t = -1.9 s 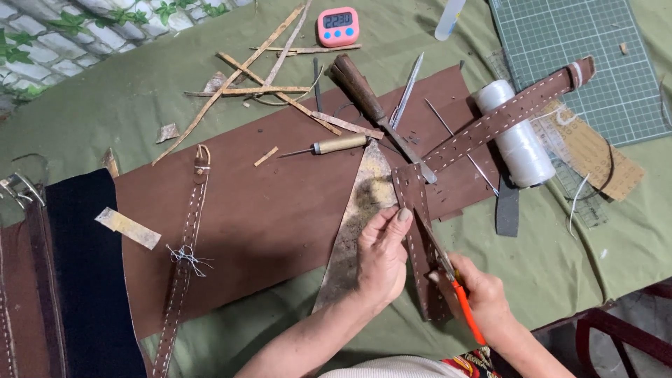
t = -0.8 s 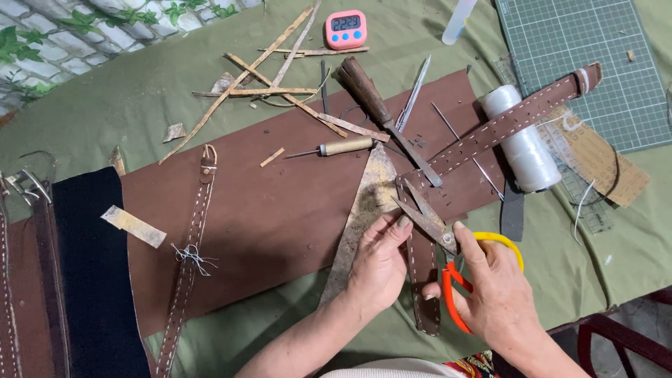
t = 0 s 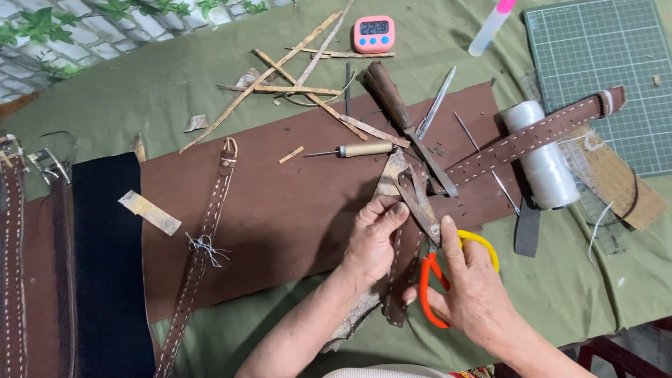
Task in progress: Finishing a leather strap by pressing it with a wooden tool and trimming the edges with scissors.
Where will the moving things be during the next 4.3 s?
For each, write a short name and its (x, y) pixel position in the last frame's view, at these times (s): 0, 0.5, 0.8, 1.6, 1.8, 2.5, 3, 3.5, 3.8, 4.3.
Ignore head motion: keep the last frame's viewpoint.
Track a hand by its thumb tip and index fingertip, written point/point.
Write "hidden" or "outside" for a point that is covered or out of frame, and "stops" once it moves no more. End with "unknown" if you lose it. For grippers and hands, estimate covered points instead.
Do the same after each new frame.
scissors with orange and yellow handles: (435, 236) (426, 234) (425, 234) (420, 235) (423, 241) (457, 185) (450, 241) (448, 298) (440, 294) (450, 297)
wide brown leather strap with white stitching: (445, 181) (441, 174) (444, 174) (441, 177) (442, 175) (444, 178) (423, 181) (432, 182) stops
left hand: (405, 210)/(400, 204) (403, 206)/(399, 203) (402, 208)/(397, 206) (397, 211)/(392, 209) (398, 214)/(395, 208) (409, 234)/(405, 220) (370, 251)/(377, 217) (379, 243)/(380, 226) (375, 245)/(375, 226) (368, 243)/(375, 234)
right hand: (409, 294)/(448, 223) (414, 288)/(436, 223) (415, 283)/(436, 222) (413, 276)/(431, 228) (408, 262)/(419, 234) (423, 210)/(443, 180) (453, 258)/(432, 248) (508, 314)/(432, 310) (498, 303)/(425, 306) (472, 305)/(437, 322)

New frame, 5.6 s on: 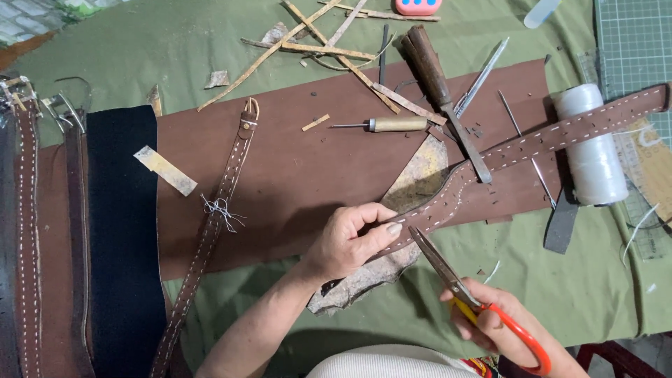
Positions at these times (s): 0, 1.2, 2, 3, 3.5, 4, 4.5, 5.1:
scissors with orange and yellow handles: (464, 295) (468, 290) (468, 296) (456, 296) (453, 296) (432, 284) (431, 291) (425, 298)
left hand: (397, 229)/(392, 242) (392, 227)/(391, 244) (395, 235)/(399, 251) (396, 232)/(398, 245) (395, 232)/(394, 235) (395, 255)/(405, 256) (409, 252)/(447, 254) (403, 263)/(428, 269)
right hand: (490, 326)/(442, 303) (474, 304)/(457, 313) (460, 319)/(462, 310) (443, 310)/(437, 287) (432, 311)/(438, 285) (415, 293)/(414, 289) (431, 309)/(411, 309) (417, 312)/(425, 343)

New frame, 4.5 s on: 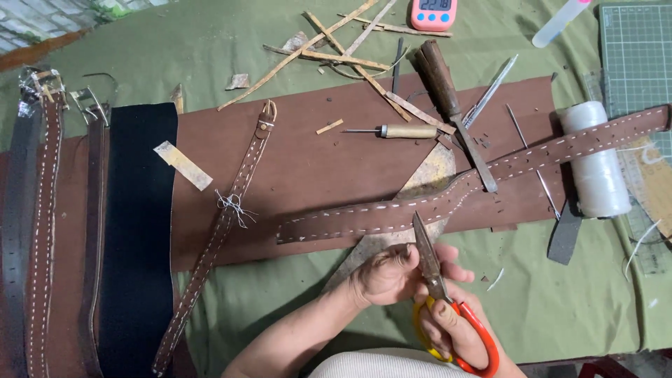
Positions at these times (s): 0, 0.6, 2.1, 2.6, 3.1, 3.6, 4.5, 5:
scissors with orange and yellow handles: (437, 288) (430, 295) (437, 285) (434, 286) (440, 287) (432, 286) (426, 280) (427, 282)
left hand: (416, 251)/(453, 255) (409, 262)/(434, 268) (397, 221)/(410, 238) (408, 241)/(437, 244) (408, 249)/(414, 256) (393, 205)/(412, 206) (390, 214)/(405, 229) (401, 217)/(407, 203)
right hand: (437, 304)/(417, 305) (423, 308)/(429, 340) (425, 299)/(420, 295) (444, 306)/(416, 306) (431, 303)/(423, 308) (459, 292)/(411, 302) (455, 287)/(409, 301) (451, 290)/(407, 298)

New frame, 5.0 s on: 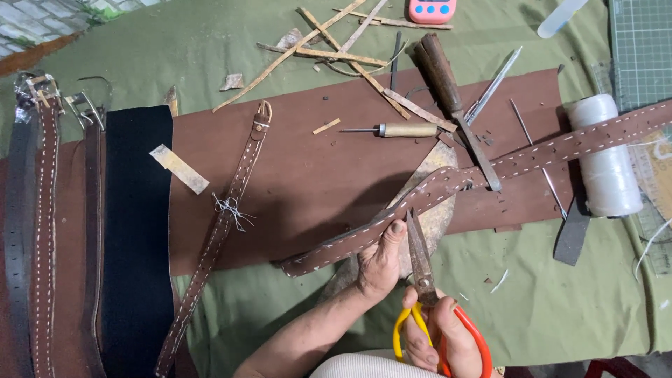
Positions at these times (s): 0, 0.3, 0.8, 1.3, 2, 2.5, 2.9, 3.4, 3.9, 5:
scissors with orange and yellow handles: (425, 289) (423, 289) (421, 279) (428, 280) (436, 282) (443, 288) (442, 283) (446, 279) (449, 281) (423, 278)
wide brown leather strap with white stitching: (481, 175) (479, 175) (480, 176) (473, 177) (478, 181) (476, 185) (475, 184) (473, 182) (475, 182) (466, 181)
left hand: (398, 222)/(404, 207) (403, 222)/(408, 205) (390, 217)/(429, 226) (387, 212)/(381, 181) (380, 197)/(381, 198) (380, 202)/(382, 205) (380, 199)/(382, 201) (379, 196)/(381, 201) (382, 196)/(380, 205) (395, 226)/(394, 205)
right hand: (450, 297)/(405, 305) (445, 298)/(402, 306) (437, 287)/(405, 299) (444, 287)/(413, 300) (461, 286)/(419, 295) (458, 296)/(423, 293) (458, 293)/(421, 289) (465, 286)/(425, 286) (467, 287)/(426, 285) (458, 288)/(407, 291)

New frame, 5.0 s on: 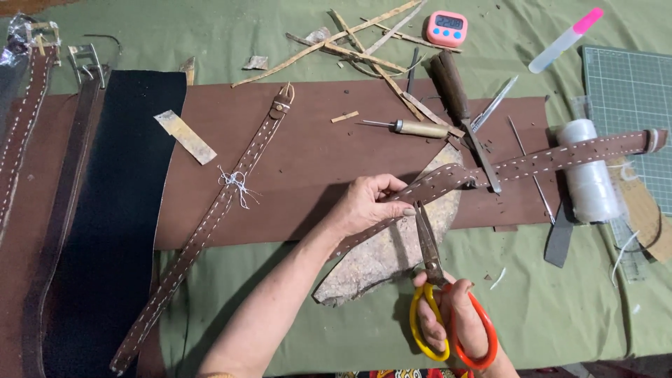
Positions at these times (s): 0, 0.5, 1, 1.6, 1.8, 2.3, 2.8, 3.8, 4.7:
scissors with orange and yellow handles: (434, 270) (434, 262) (442, 266) (442, 273) (445, 277) (450, 289) (451, 297) (440, 264) (443, 272)
left hand: (412, 213)/(411, 195) (416, 207)/(410, 196) (419, 208)/(414, 197) (419, 211)/(418, 207) (419, 216)/(417, 210) (414, 225)/(411, 221) (417, 232)/(421, 221) (434, 233)/(412, 241) (431, 231)/(454, 243)
right hand: (470, 278)/(414, 285) (471, 265)/(414, 278) (474, 266)/(422, 285) (471, 276)/(424, 290) (469, 280)/(427, 296) (474, 292)/(435, 312) (469, 307)/(441, 323) (455, 267)/(426, 279) (462, 275)/(450, 237)

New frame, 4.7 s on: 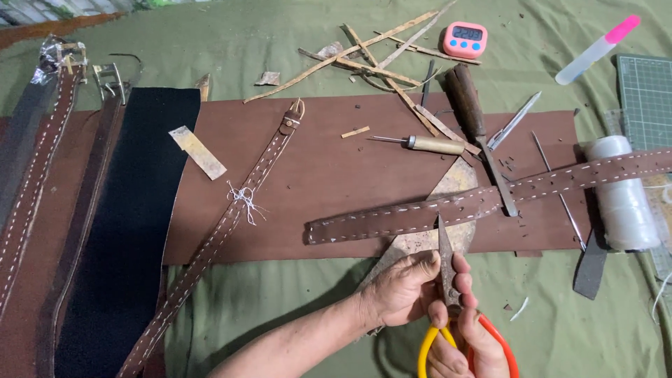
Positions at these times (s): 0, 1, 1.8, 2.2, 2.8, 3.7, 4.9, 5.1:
scissors with orange and yellow handles: (453, 299) (447, 308) (450, 313) (442, 305) (440, 303) (470, 321) (465, 268) (466, 266)
left hand: (439, 256)/(464, 269) (406, 226)/(420, 247) (417, 227)/(427, 236) (414, 224)/(417, 231) (427, 249)/(449, 256) (403, 222)/(417, 226) (407, 228)/(425, 248) (406, 230)/(426, 251)
right hand: (472, 305)/(461, 261) (469, 320)/(427, 324) (468, 328)/(430, 336) (456, 316)/(429, 331) (465, 311)/(433, 330) (463, 368)/(453, 315) (454, 297)/(478, 247) (468, 290)/(479, 247)

